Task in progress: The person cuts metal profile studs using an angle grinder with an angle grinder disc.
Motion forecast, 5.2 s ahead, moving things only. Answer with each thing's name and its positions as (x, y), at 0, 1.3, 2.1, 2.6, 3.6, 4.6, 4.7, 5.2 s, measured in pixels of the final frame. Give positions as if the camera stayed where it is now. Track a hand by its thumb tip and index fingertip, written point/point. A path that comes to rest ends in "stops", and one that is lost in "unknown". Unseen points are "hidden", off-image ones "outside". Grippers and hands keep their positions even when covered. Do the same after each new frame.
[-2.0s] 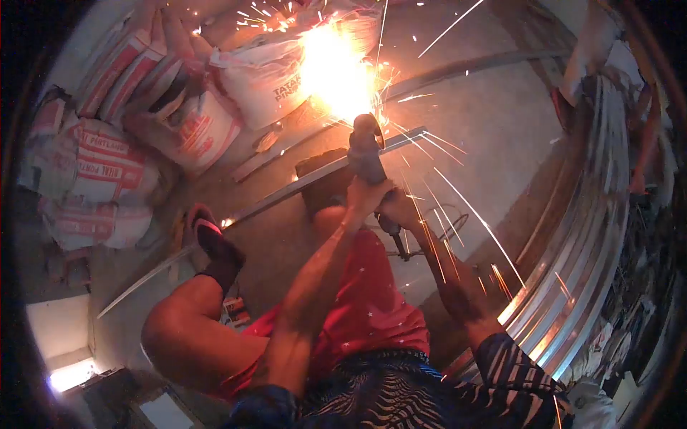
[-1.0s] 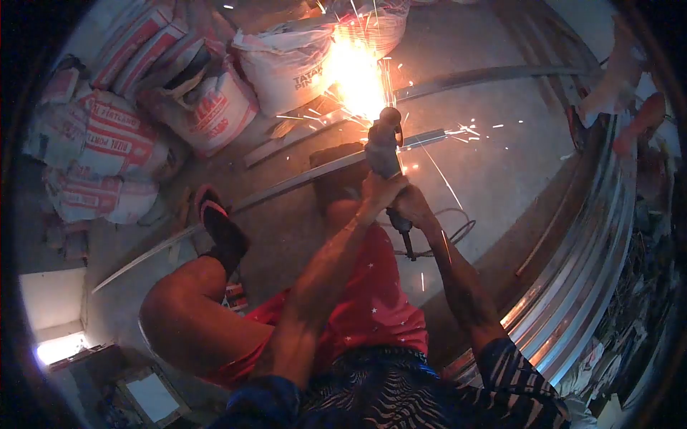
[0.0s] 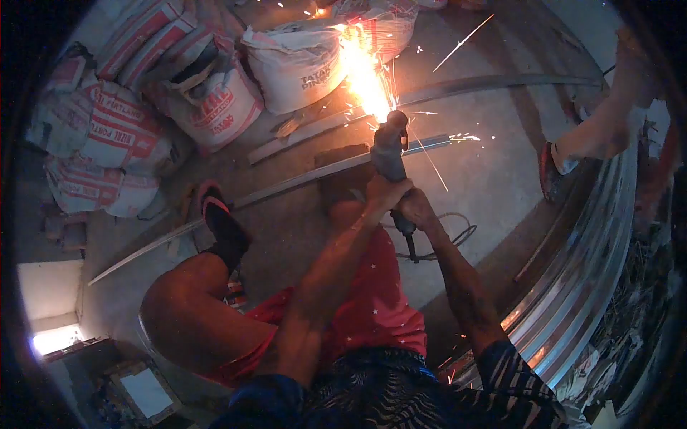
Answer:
angle grinder: (389, 159) (389, 160) (390, 159) (389, 150) (359, 133) (315, 78) (323, 79) (410, 143)
left hand: (410, 182)/(394, 181) (411, 184)/(394, 180) (412, 182)/(399, 180) (409, 171)/(395, 169) (393, 164)/(342, 142) (347, 115)/(354, 103) (355, 114)/(361, 104) (415, 173)/(428, 178)
right hand: (391, 202)/(394, 198) (390, 205)/(395, 199) (392, 205)/(396, 198) (389, 194)/(393, 184) (369, 192)/(375, 170) (342, 149)/(369, 126) (342, 149)/(367, 131) (379, 200)/(412, 192)

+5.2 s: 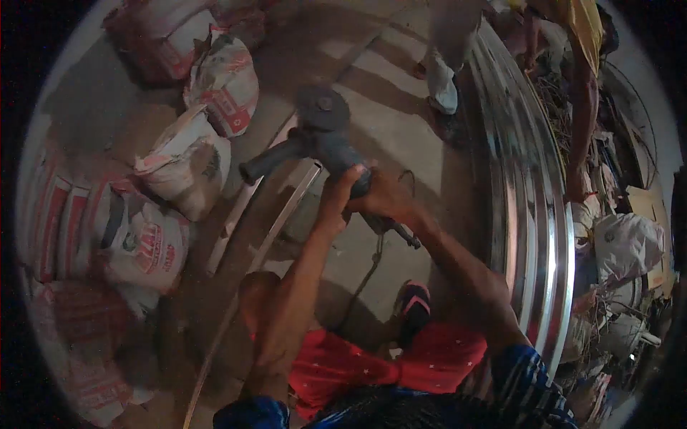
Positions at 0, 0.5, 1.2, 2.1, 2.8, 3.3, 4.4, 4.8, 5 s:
angle grinder: (335, 151) (397, 168) (378, 189) (368, 183) (367, 184) (367, 185) (362, 182) stops
metal profile stud: (255, 265) (255, 265) (264, 246) (269, 241) (269, 235) (270, 231) (253, 239) (257, 232) (264, 225)
left hand: (357, 168)/(365, 166) (364, 210)/(343, 210) (265, 267)/(250, 262) (268, 282)/(259, 280) (263, 266)/(253, 264) (261, 263)/(250, 263) (254, 258)/(239, 252) (288, 180)/(274, 165) (324, 147)/(313, 134)
right hand: (348, 207)/(362, 185) (394, 210)/(411, 194) (378, 218)/(393, 213) (360, 207)/(379, 205) (359, 214)/(378, 206) (359, 214)/(380, 207) (353, 215)/(369, 210) (353, 213)/(370, 209) (351, 213)/(370, 202)

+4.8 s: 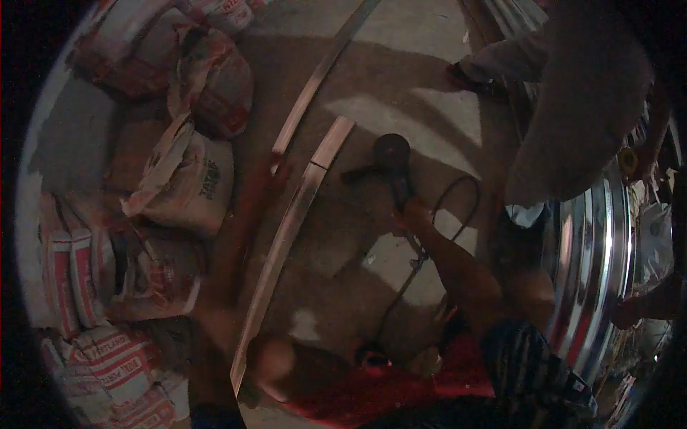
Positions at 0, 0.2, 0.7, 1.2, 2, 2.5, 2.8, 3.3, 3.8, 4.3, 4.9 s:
metal profile stud: (273, 266) (281, 251) (287, 250) (265, 248) (269, 250) (265, 255) (260, 251) (250, 273) (272, 274) (268, 276) (268, 282)
left hand: (303, 193)/(282, 174) (346, 138)/(329, 121) (342, 141)/(325, 128) (313, 125)/(299, 123) (270, 163)/(254, 152) (268, 268)/(260, 266) (263, 265)/(256, 264) (246, 274)/(242, 272) (265, 287)/(261, 286) (271, 297)/(266, 297) (274, 299)/(268, 299)
right hand: (389, 214)/(410, 205) (388, 215)/(409, 197) (391, 218)/(405, 210) (392, 216)/(410, 199) (389, 216)/(402, 197) (399, 217)/(413, 201) (398, 213)/(414, 198) (394, 211)/(411, 190) (397, 213)/(411, 188) (399, 213)/(414, 204) (400, 222)/(417, 201)

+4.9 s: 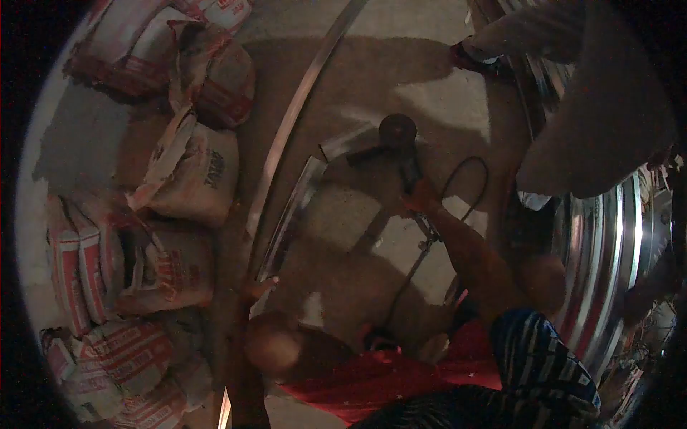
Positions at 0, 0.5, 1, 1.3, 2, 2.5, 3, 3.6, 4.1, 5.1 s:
angle grinder: (406, 159) (406, 160) (405, 157) (402, 157) (401, 156) (395, 149) (375, 119) (367, 126) (363, 124) (321, 215)
metal profile stud: (270, 263) (266, 261) (246, 254) (248, 254) (249, 260) (228, 261) (225, 284) (253, 290) (256, 290) (193, 311)
left hand: (278, 281)/(272, 281) (270, 281)/(263, 281) (251, 265)/(239, 263) (253, 265)/(238, 263) (251, 272)/(234, 268) (232, 279)/(213, 270) (236, 317)/(217, 307) (261, 332)/(240, 329) (257, 322)/(242, 315) (209, 317)/(189, 307)
right hand: (400, 201)/(417, 180) (401, 198)/(419, 179) (399, 199)/(417, 179) (397, 200)/(417, 176) (395, 193)/(416, 174) (392, 187)/(405, 170) (384, 152)/(397, 136) (371, 149)/(383, 132) (373, 144)/(388, 121) (268, 199)/(261, 159)

